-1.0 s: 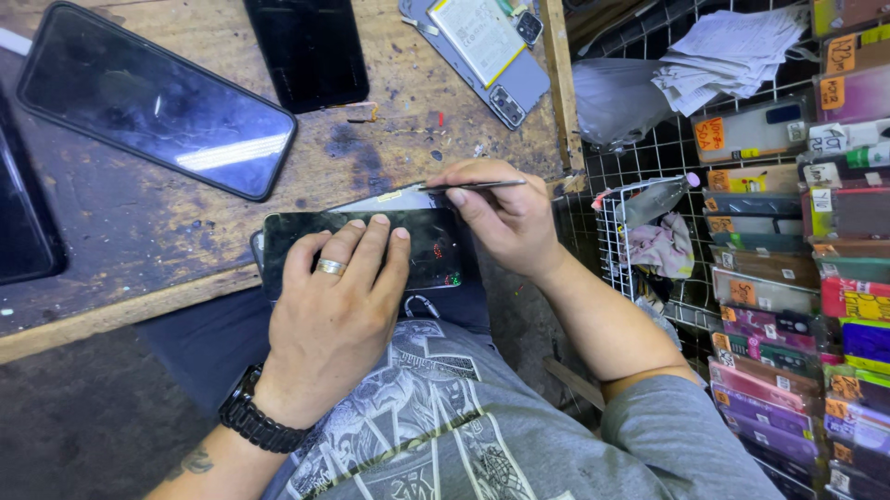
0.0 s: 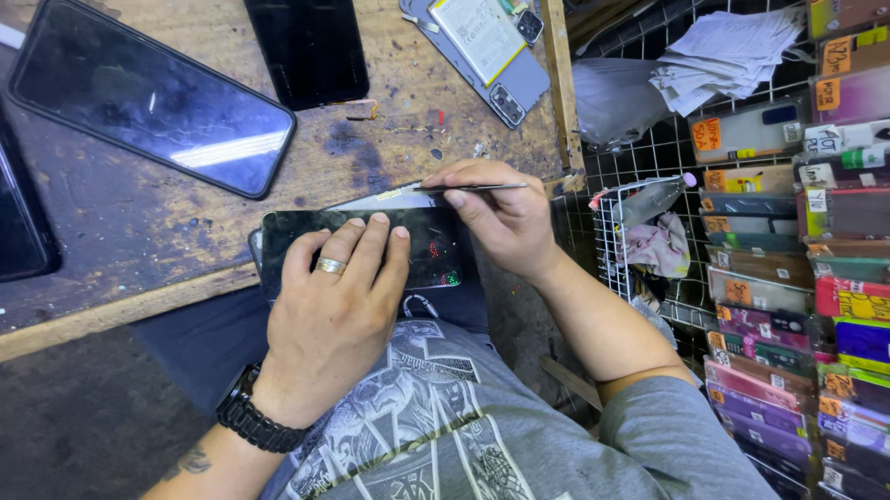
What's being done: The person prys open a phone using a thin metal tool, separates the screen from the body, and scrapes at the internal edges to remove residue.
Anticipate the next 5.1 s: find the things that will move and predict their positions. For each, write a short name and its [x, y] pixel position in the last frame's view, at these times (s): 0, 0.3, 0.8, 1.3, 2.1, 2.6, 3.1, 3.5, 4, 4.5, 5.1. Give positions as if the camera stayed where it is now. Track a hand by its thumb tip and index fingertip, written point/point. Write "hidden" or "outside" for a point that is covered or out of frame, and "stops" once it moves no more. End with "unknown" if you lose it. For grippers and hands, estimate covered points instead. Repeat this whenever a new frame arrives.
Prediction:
black metal tweezers: [471, 186] [484, 181] [466, 150] [476, 134] [449, 121] [463, 119] [433, 121] [449, 121] [433, 122] stops
right hand: [451, 194]/[448, 183] [462, 188]/[462, 176] [443, 164]/[440, 155] [454, 149]/[461, 138] [425, 144]/[427, 132] [440, 139]/[447, 133] [411, 146]/[418, 141] [425, 141]/[431, 131] [411, 144]/[417, 140] stops

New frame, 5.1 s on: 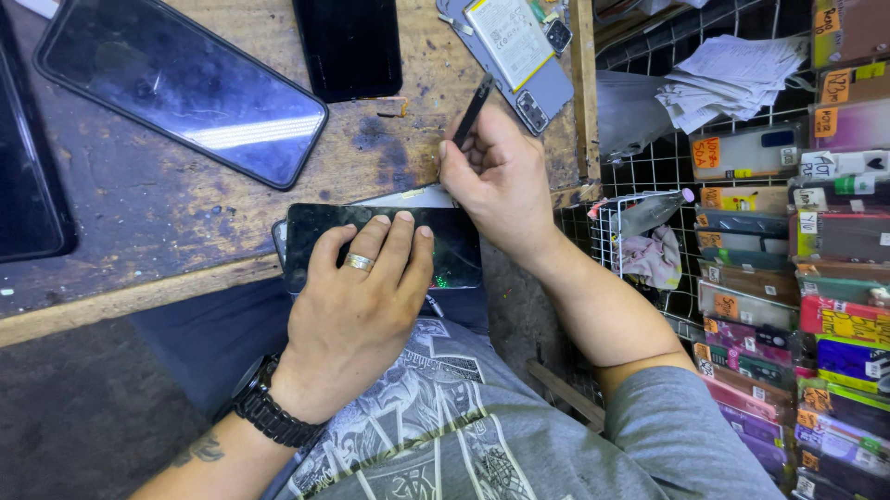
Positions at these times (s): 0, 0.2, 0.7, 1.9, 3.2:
black metal tweezers: [467, 125] [458, 126] [468, 127] [456, 123] [548, 179]
cracked black phone screen: [384, 247] [383, 248] [384, 247] [383, 248] [409, 243]
opened silver phone body: [377, 221] [376, 222] [378, 221] [377, 222] [405, 224]
left hand: [412, 279]/[421, 229] [410, 280]/[420, 227] [410, 281]/[420, 229] [410, 281]/[423, 229] [430, 288]/[447, 229]
right hand: [444, 144]/[451, 143] [436, 147]/[442, 146] [445, 144]/[451, 142] [438, 145]/[441, 141] [533, 194]/[536, 177]

